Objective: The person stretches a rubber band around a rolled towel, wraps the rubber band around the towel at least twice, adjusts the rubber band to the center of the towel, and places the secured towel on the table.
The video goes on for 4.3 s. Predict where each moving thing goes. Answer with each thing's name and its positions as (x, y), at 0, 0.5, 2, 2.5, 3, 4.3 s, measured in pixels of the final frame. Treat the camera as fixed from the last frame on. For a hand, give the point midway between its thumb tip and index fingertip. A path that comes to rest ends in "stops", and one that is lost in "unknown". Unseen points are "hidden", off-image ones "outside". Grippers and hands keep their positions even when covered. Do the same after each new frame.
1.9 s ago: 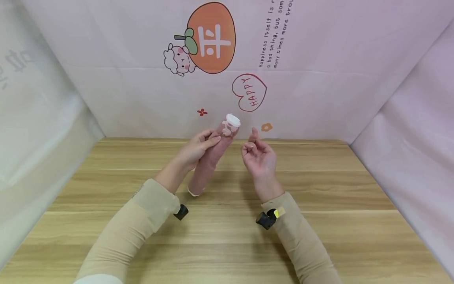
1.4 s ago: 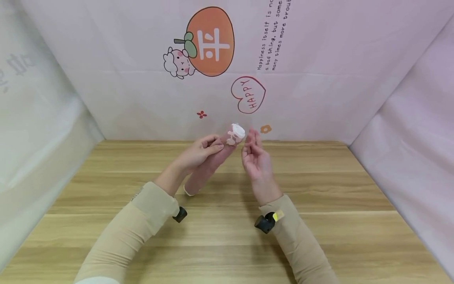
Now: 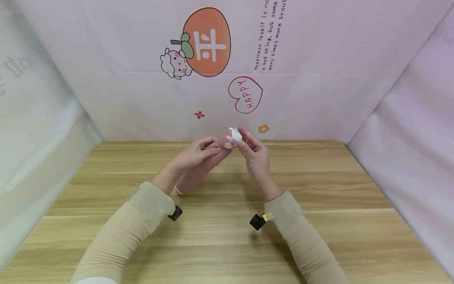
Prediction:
rolled pink towel: (209, 165) (204, 164) (194, 157) (194, 158) (197, 158) (199, 162)
thin rubber band: (241, 141) (237, 143) (231, 155) (228, 153) (228, 152) (233, 154)
right hand: (245, 135) (240, 138) (229, 156) (228, 153) (227, 149) (232, 151)

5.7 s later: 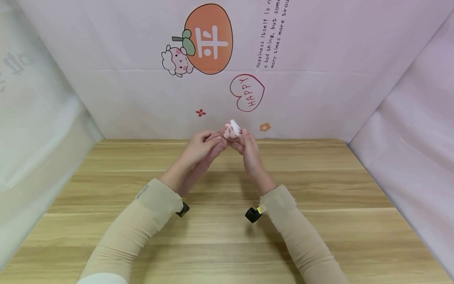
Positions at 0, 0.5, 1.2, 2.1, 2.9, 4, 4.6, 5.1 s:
rolled pink towel: (206, 164) (208, 162) (215, 164) (231, 166) (239, 170) (239, 178) stops
thin rubber band: (231, 140) (228, 138) (225, 137) (222, 140) (218, 147) (214, 162) stops
left hand: (225, 136) (226, 136) (227, 137) (227, 140) (226, 145) (215, 154) stops
right hand: (243, 130) (242, 130) (236, 134) (227, 142) (228, 153) (227, 164) (219, 161) (217, 162)

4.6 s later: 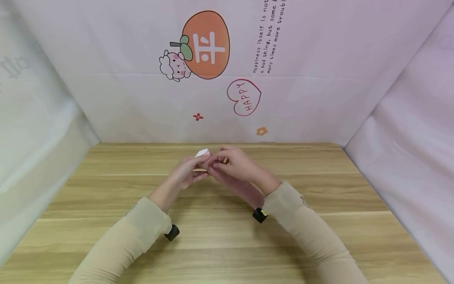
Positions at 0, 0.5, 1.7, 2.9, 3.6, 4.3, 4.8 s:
right hand: (216, 164) (215, 165) (217, 168) (222, 170) (228, 173) (227, 174) (223, 171)

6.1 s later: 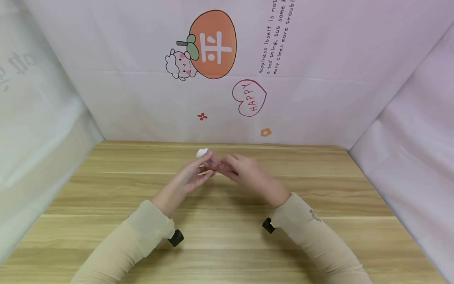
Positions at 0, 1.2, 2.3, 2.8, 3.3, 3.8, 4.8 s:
rolled pink towel: (232, 173) (234, 183) (236, 185) (236, 187) (234, 189) (235, 192) (232, 188)

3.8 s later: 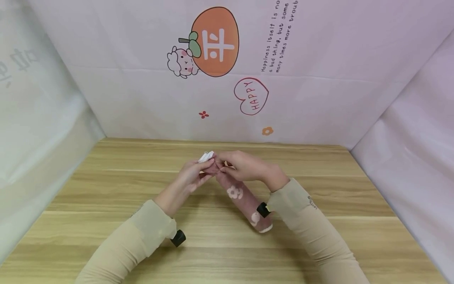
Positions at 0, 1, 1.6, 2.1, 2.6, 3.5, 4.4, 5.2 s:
rolled pink towel: (236, 191) (233, 187) (232, 187) (234, 187) (235, 184) (229, 179) (233, 186) (235, 186)

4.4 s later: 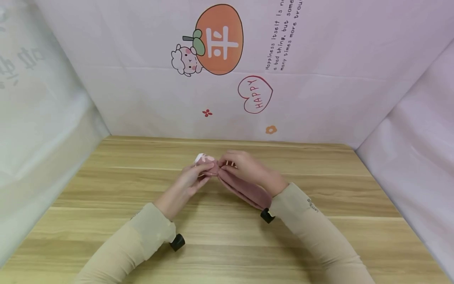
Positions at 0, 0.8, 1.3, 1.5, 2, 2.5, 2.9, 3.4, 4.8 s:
right hand: (224, 167) (230, 173) (232, 172) (233, 174) (235, 175) (231, 172) (230, 169) (231, 168) (234, 172)

